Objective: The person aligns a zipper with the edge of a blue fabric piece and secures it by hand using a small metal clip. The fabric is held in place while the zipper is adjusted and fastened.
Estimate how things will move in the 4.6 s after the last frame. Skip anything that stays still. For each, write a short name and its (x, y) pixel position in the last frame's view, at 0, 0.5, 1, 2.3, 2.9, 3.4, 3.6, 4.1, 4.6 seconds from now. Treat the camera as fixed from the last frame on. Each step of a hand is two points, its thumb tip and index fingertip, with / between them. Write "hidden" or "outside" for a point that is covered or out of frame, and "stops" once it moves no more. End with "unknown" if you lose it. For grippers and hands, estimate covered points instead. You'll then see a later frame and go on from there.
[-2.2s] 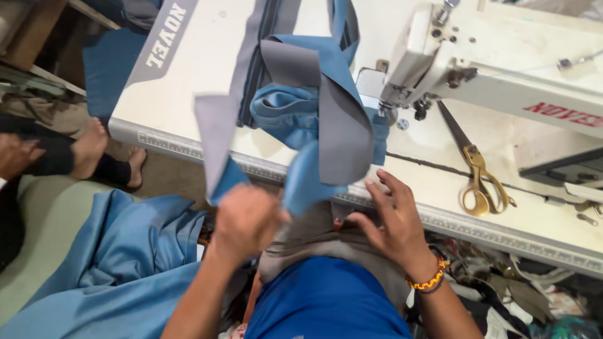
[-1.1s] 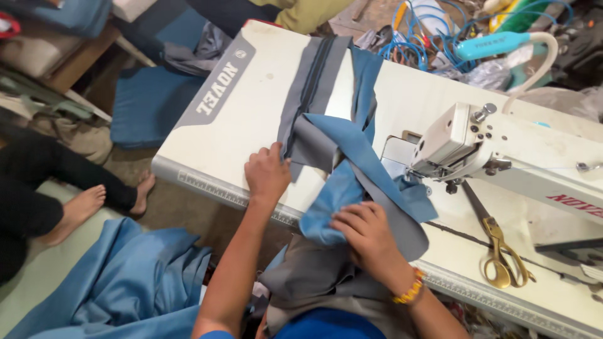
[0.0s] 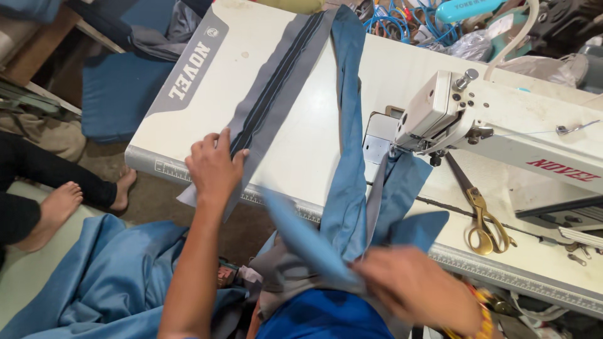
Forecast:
long blue and grey fabric strip with zipper: (347, 169) (346, 195) (348, 210) (302, 200) (330, 198) (351, 252) (366, 235) (364, 222) (360, 226)
blue and grey fabric band with rounded end: (330, 259) (383, 334) outside (334, 308) stops
left hand: (248, 145)/(229, 123) (298, 205)/(314, 171) (321, 228)/(360, 219) (259, 208)/(272, 195) (286, 196)/(279, 161) (355, 241)/(351, 226) (358, 222)/(361, 205) (370, 227)/(361, 195) (363, 234)/(355, 216)
right hand: (374, 289)/(354, 271) outside outside (357, 218)/(370, 188) (414, 266)/(408, 259) outside outside outside outside

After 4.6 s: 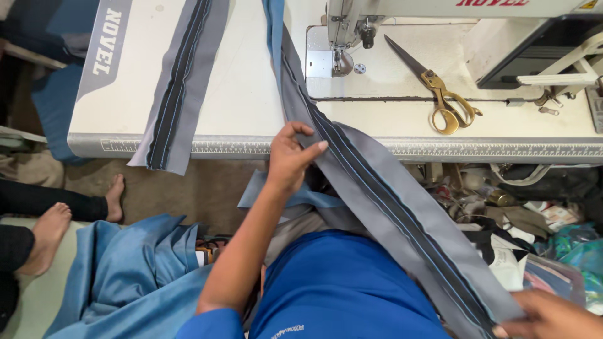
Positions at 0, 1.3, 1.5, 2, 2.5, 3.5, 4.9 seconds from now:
long blue and grey fabric strip with zipper: (330, 141) (300, 170) (295, 167) (301, 169) (304, 179) (220, 210) (314, 207)
left hand: (327, 142)/(315, 127) (315, 101)/(289, 61) (306, 77)/(284, 53) (287, 126)/(274, 102) (229, 165)/(267, 149) outside (337, 240)/(338, 216)
right hand: (487, 331)/(477, 312) (303, 207)/(287, 194) (301, 236)/(286, 224) (353, 204)/(340, 195) (332, 204)/(322, 171) (298, 213)/(283, 206) (343, 237)/(341, 224)

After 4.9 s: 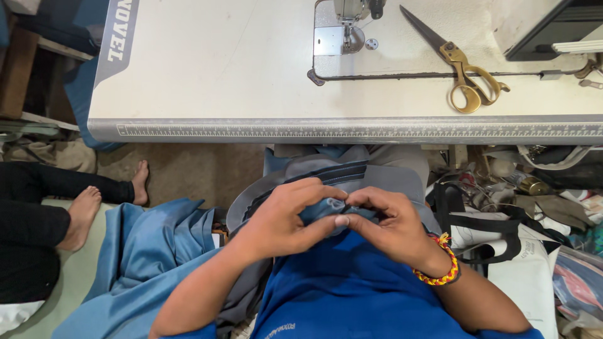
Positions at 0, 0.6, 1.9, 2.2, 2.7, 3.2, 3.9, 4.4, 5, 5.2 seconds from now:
long blue and grey fabric strip with zipper: (316, 188) (304, 186) (313, 182) (308, 185) (311, 182) (313, 183) (317, 186) (322, 184) (319, 203) (315, 202)
left hand: (337, 222)/(339, 197) (322, 204)/(319, 202) (327, 207)/(328, 202) (324, 212)/(326, 203) (325, 213)/(330, 198) (331, 211)/(327, 211) (313, 215)/(317, 219) (309, 223)/(311, 216) (345, 271)/(349, 245) (353, 284)/(358, 258)
right hand: (346, 220)/(345, 207) (333, 213)/(335, 201) (342, 216)/(341, 205) (343, 213)/(348, 205) (343, 221)/(345, 203) (336, 216)/(342, 207) (331, 223)/(334, 221) (331, 225)/(338, 219) (583, 93)/(591, 80) (580, 83)/(595, 57)

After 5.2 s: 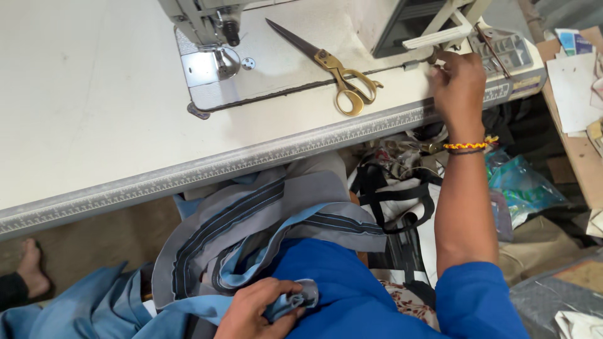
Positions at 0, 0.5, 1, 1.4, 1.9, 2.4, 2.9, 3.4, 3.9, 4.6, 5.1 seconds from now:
long blue and grey fabric strip with zipper: (240, 245) (233, 251) (220, 259) (221, 267) (214, 271) (215, 270) (212, 273) (214, 274) (212, 280) (212, 280) (218, 275)
small metal zipper slider: (439, 66) (443, 75) (397, 201) (320, 283) (312, 282) (289, 314) (312, 265) (305, 278) (288, 286) (284, 292) (289, 287)
left hand: (301, 315)/(299, 286) (293, 300)/(285, 286) (288, 292)/(276, 283) (290, 300)/(279, 284) (282, 291)/(272, 283) (286, 292)/(276, 280) (288, 295)/(267, 288) (286, 294)/(268, 284) (284, 296)/(265, 286) (285, 297)/(266, 288) (289, 300)/(269, 292)
right hand: (433, 70)/(437, 47) (449, 65)/(453, 66) (414, 211)/(407, 187) (337, 288)/(335, 273) (329, 271)/(322, 260) (312, 307)/(312, 296) (333, 257)/(324, 244) (327, 266)/(322, 259) (312, 273)/(308, 267) (310, 278)/(306, 272) (316, 278)/(311, 270)

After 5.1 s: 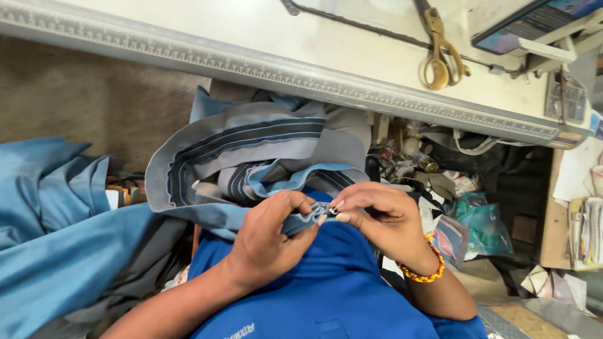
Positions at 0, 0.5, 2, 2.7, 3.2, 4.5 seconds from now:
long blue and grey fabric strip with zipper: (254, 174) (244, 177) (263, 176) (263, 176) (259, 180) (270, 179)
small metal zipper slider: (334, 211) (339, 203) (323, 222) (322, 220) (322, 215) (324, 221)
left hand: (315, 227)/(305, 211) (315, 222)/(305, 203) (309, 229)/(297, 212) (307, 220)/(290, 215) (308, 221)/(294, 213) (308, 229)/(302, 218)
right hand: (343, 219)/(343, 209) (348, 206)/(344, 198) (336, 229)/(335, 222) (333, 228)/(333, 218) stops

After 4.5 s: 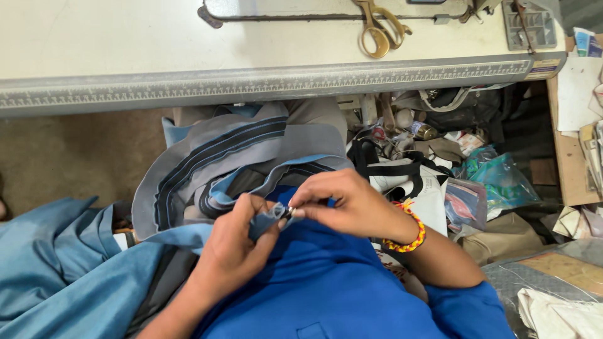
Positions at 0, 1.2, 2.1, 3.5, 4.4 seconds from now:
long blue and grey fabric strip with zipper: (226, 184) (205, 196) (200, 189) (192, 173) (183, 173)
small metal zipper slider: (289, 212) (305, 197) (292, 191) (272, 191) (268, 192)
left hand: (277, 224)/(266, 214) (292, 218)/(275, 201) (281, 205)/(256, 195) (251, 205)/(233, 188) (239, 201)/(217, 185)
right hand: (299, 214)/(294, 207) (318, 198)/(311, 190) (302, 196)/(296, 182) (275, 185)/(273, 182) (271, 183)/(268, 184)

